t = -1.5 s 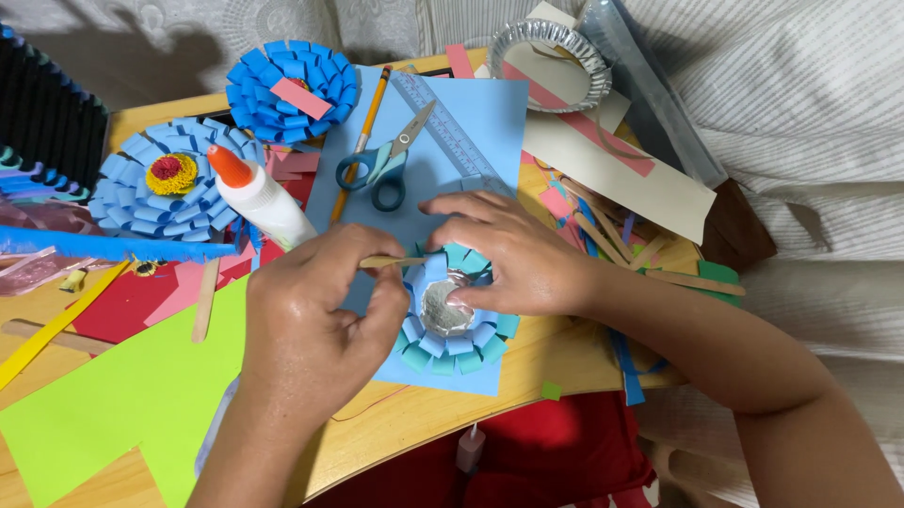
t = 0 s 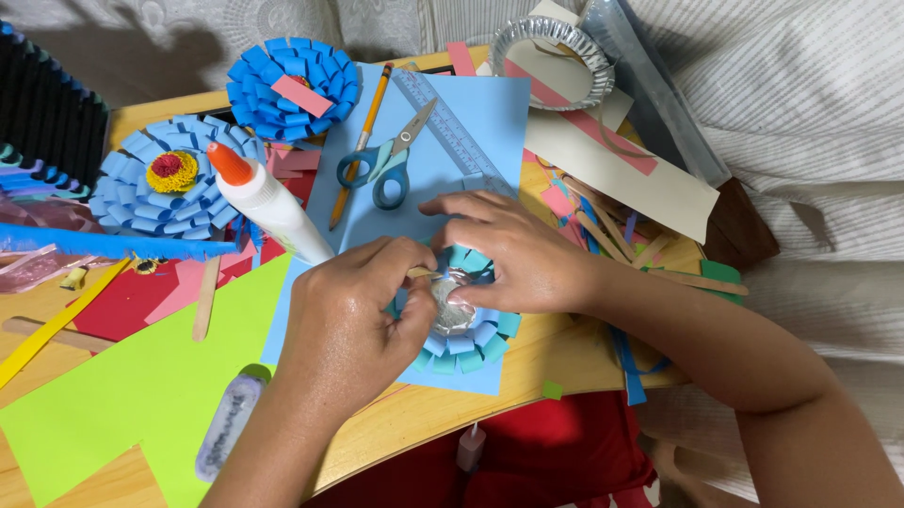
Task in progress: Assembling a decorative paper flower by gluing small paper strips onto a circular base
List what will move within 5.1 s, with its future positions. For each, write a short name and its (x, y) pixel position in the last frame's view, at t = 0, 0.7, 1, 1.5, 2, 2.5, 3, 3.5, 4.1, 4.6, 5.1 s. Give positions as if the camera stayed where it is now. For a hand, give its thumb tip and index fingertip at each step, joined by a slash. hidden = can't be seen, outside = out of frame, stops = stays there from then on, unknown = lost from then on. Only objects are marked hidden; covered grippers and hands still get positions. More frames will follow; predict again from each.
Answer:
wooden popsicle stick: (415, 272) (417, 275) (383, 260) (391, 263) (386, 261) (392, 265) (390, 267) (409, 268) (386, 254) (350, 283) (345, 300)
left hand: (412, 285)/(425, 277) (410, 287)/(419, 279) (381, 274)/(400, 261) (386, 279)/(400, 267) (385, 275)/(395, 263) (386, 281)/(395, 279) (383, 279)/(399, 271) (402, 280)/(416, 273) (387, 270)/(388, 238) (325, 313)/(341, 280) (363, 280)/(348, 276)
right hand: (456, 295)/(441, 256) (454, 298)/(440, 257) (451, 288)/(432, 236) (466, 246)/(444, 257) (452, 283)/(424, 297) (448, 287)/(424, 297) (452, 277)/(433, 288) (467, 248)/(447, 255) (467, 245)/(444, 226) (499, 213)/(486, 187) (507, 197)/(458, 180)

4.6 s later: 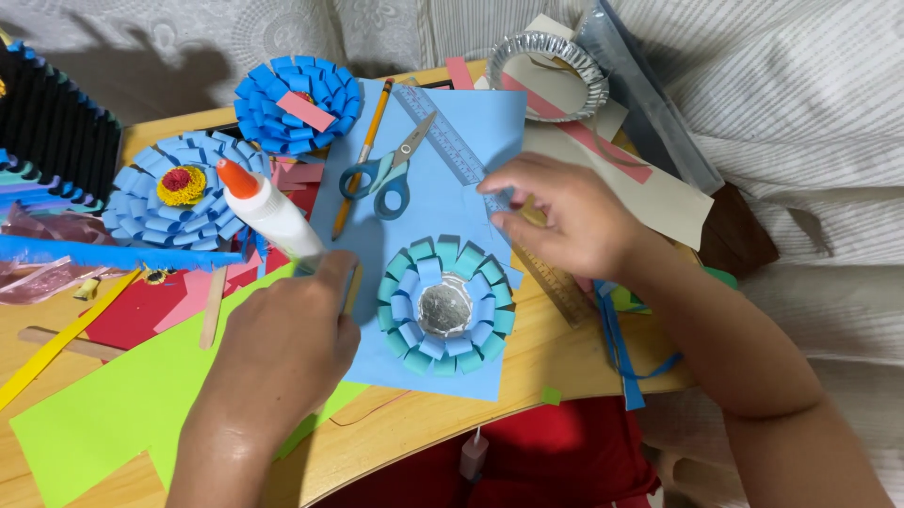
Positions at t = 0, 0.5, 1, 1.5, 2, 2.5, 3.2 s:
wooden popsicle stick: (352, 292) (347, 309) (342, 324) (336, 343) stops
white glue bottle with orange cap: (274, 217) (274, 217) (274, 217) (274, 217) (318, 217) (275, 171) (226, 180)
small light blue paper strip: hidden hidden (488, 221) (475, 184) (464, 196) (462, 194) (455, 200)
left hand: (328, 322)/(343, 290) (364, 289)/(350, 285) (368, 248)/(369, 258) (308, 206)/(108, 154) (332, 239)/(301, 183) (328, 219)/(266, 179) (246, 206)/(173, 172)
right hand: (496, 223)/(483, 198) (505, 207)/(456, 191) (501, 212)/(500, 208) (478, 210)/(496, 185) (482, 214)/(467, 193) (477, 216)/(470, 194) (473, 223)/(460, 199)

